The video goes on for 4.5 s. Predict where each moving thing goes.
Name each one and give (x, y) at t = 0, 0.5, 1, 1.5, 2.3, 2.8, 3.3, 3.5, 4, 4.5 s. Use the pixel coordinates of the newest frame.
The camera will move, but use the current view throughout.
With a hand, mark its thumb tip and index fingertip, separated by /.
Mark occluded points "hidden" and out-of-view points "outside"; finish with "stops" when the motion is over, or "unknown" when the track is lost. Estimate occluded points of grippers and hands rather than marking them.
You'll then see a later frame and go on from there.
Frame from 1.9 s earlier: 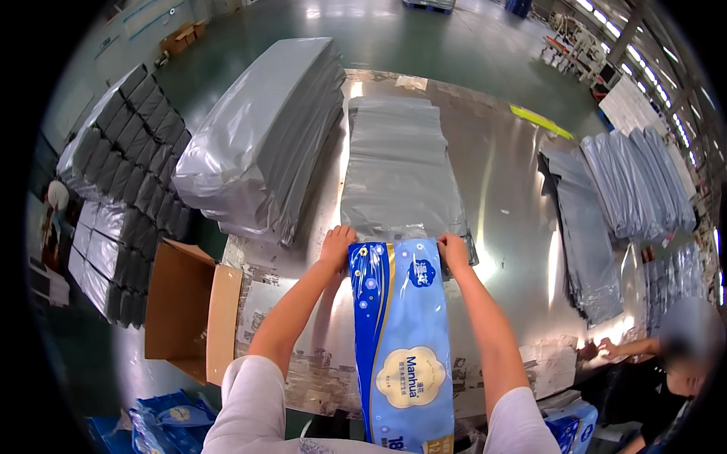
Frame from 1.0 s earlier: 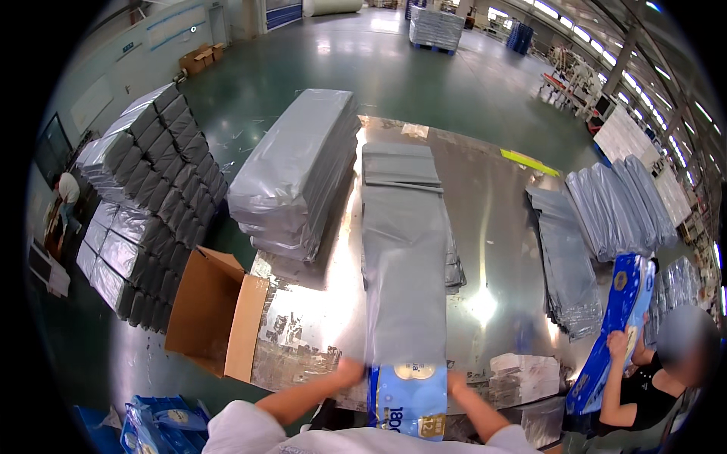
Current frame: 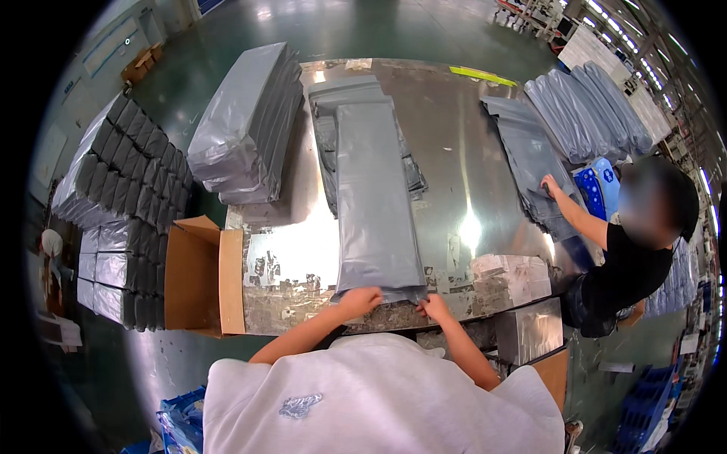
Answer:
gray plastic mailer bag: (375, 195) (374, 199) (380, 200) (372, 201) (370, 176) (357, 156) (224, 62) (213, 75) (236, 90) (224, 83)
left hand: (378, 301)/(375, 299) (412, 297)/(413, 293) (222, 306)/(221, 309) (313, 285)/(328, 273) (333, 248)/(335, 255) (326, 207)/(329, 202) (171, 147)/(189, 141) (164, 132)/(181, 127) (191, 155)/(200, 150) (281, 256)/(284, 253)
right hand: (419, 300)/(421, 304) (412, 300)/(406, 301) (432, 297)/(426, 299) (443, 278)/(431, 260) (409, 241)/(407, 246) (400, 214)/(392, 215) (251, 127)/(263, 110) (216, 121)/(243, 118) (242, 200)/(256, 177) (533, 310)/(544, 308)

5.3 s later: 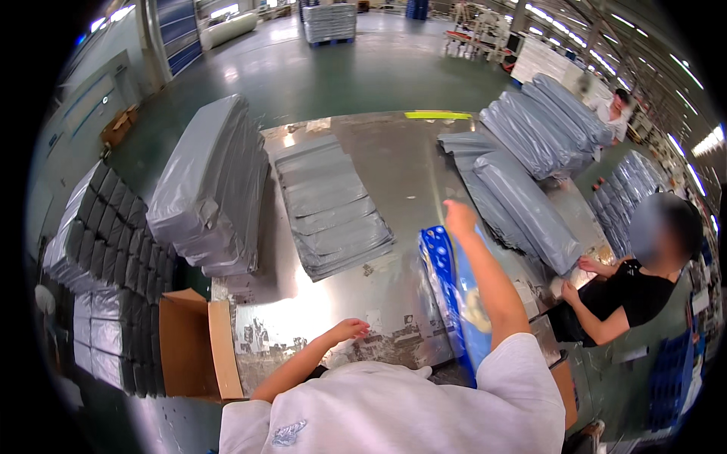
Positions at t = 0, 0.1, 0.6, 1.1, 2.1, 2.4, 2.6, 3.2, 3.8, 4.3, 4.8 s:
blue tissue pack: (460, 301) (456, 293) (445, 283) (390, 230) (352, 251) (352, 251) (352, 251) (384, 351) hidden hidden hidden
gray plastic mailer bag: (324, 182) (324, 182) (324, 182) (324, 182) (314, 170) (321, 176) (322, 178) (351, 261) (348, 250) stops
left hand: (364, 327)/(368, 327) (367, 328)/(369, 328) (415, 318)/(411, 313) (372, 288)/(354, 266) (301, 203)/(301, 198) (302, 216)/(300, 212) (306, 217)/(304, 219) (343, 365)/(341, 363) (322, 363)/(314, 368) (404, 332)/(404, 327) (251, 353)/(247, 353)
right hand: (451, 210)/(447, 205) (462, 212)/(460, 208) (475, 310)/(464, 309) (417, 276)/(414, 268) (359, 183)/(359, 182) (364, 202)/(363, 197) (364, 201)/(367, 202) (417, 348)/(419, 344) (413, 353)/(427, 356) (405, 335)/(399, 336) (409, 337)/(405, 337)

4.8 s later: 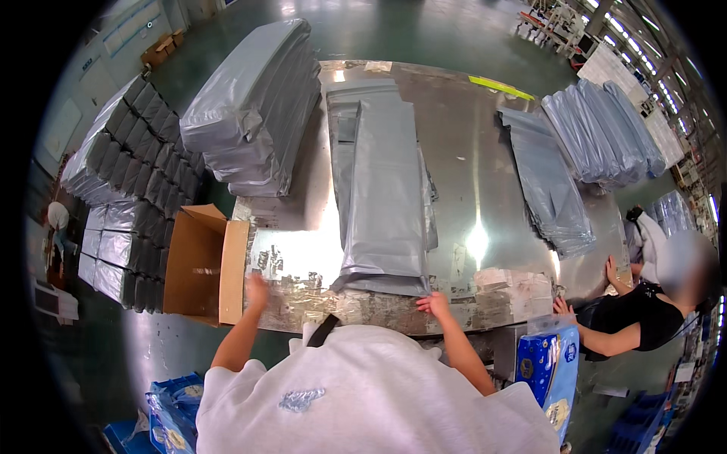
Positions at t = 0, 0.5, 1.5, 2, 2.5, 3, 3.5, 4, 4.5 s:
gray plastic mailer bag: (386, 193) (388, 192) (385, 170) (367, 154) (239, 51) (228, 55) stops
left hand: (261, 280)/(258, 278) (269, 271)/(265, 267) (350, 225)/(352, 227) (338, 187)/(337, 177) (174, 108)/(195, 105) (196, 138)/(202, 133) (352, 255)/(357, 236) (365, 280)/(363, 256) (369, 282)/(363, 259)
right hand: (426, 297)/(421, 297) (451, 279)/(445, 257) (422, 229)/(420, 229) (409, 201)/(399, 204) (276, 99)/(283, 96) (286, 174)/(304, 158) (391, 273)/(410, 260) (385, 279)/(405, 256) (391, 280)/(409, 258)

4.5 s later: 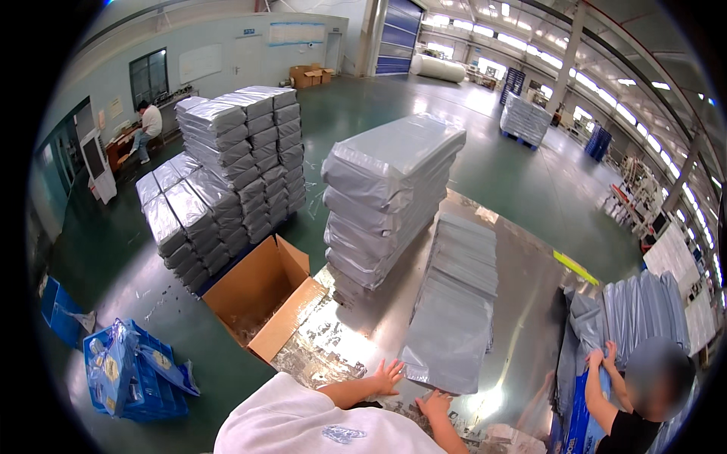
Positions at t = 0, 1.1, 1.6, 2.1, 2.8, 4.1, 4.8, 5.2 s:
gray plastic mailer bag: (449, 335) (449, 335) (449, 335) (449, 335) (449, 335) (443, 325) (474, 290) (474, 290)

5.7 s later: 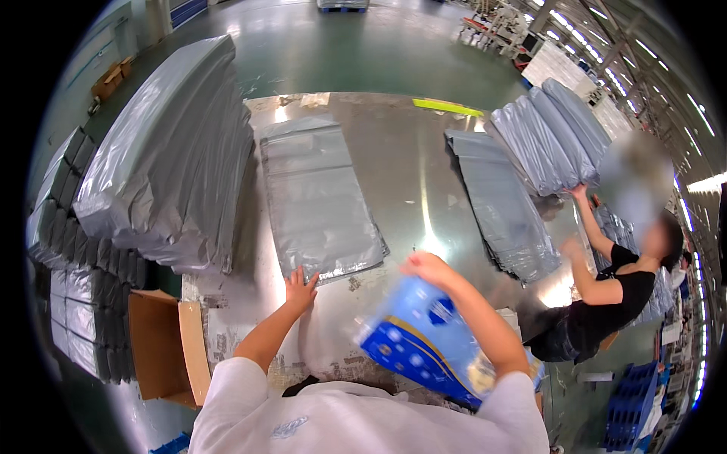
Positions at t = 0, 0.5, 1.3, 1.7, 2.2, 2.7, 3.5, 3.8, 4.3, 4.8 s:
blue tissue pack: (443, 346) (352, 245) (344, 306) (343, 331) (348, 335) (348, 335) (365, 412) (361, 389) hidden hidden
gray plastic mailer bag: (320, 202) (320, 202) (320, 202) (320, 202) (301, 201) (314, 212) (339, 324) (333, 306) (331, 294) (330, 292)
left hand: (314, 293)/(315, 274) (308, 299)/(306, 277) (288, 272)/(280, 251) (287, 257)/(292, 243) (292, 262)/(291, 253) (291, 274)/(289, 272) (323, 418)/(319, 415) (315, 401)/(312, 401) (317, 398)/(309, 400) (383, 378)/(381, 373)
right hand: (402, 269)/(411, 273) (406, 271)/(417, 252) (370, 386)/(381, 365) (402, 358)/(403, 345) (359, 241)/(361, 238) (371, 263)/(372, 261) (394, 404)/(397, 403) (391, 386)/(397, 387) (391, 378)/(400, 382) (384, 378)/(378, 378)

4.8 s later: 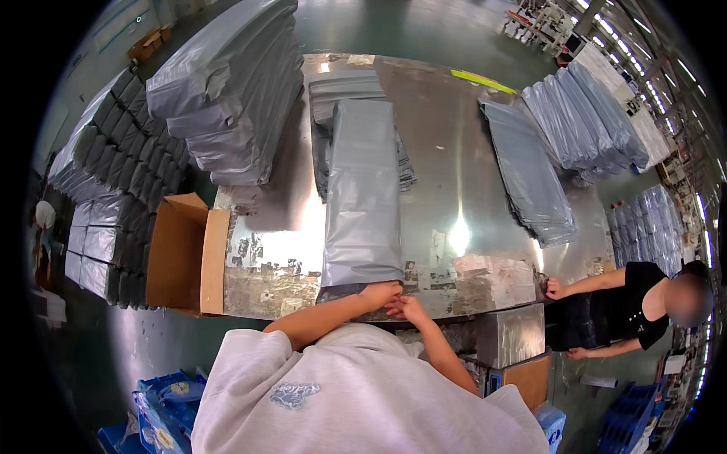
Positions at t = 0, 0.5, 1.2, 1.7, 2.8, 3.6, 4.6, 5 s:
gray plastic mailer bag: (363, 193) (365, 197) (357, 186) (360, 176) (302, 128) (303, 108) (314, 108) (314, 108)
pile of flat gray mailer bags: (358, 131) (358, 131) (358, 131) (358, 131) (358, 131) (365, 131) (400, 176) (400, 171)
left hand: (395, 300)/(395, 296) (203, 284)/(202, 288) (319, 286)/(339, 279) (326, 243)/(325, 244) (266, 166)/(275, 168) (318, 190)/(323, 164) (323, 170)/(324, 145) (374, 243)/(381, 224)
right hand: (396, 304)/(390, 304) (410, 304)/(403, 306) (411, 290)/(396, 283) (402, 246)/(403, 250) (343, 171)/(340, 172) (397, 158)/(409, 165) (427, 242)/(436, 251) (436, 228)/(443, 238)

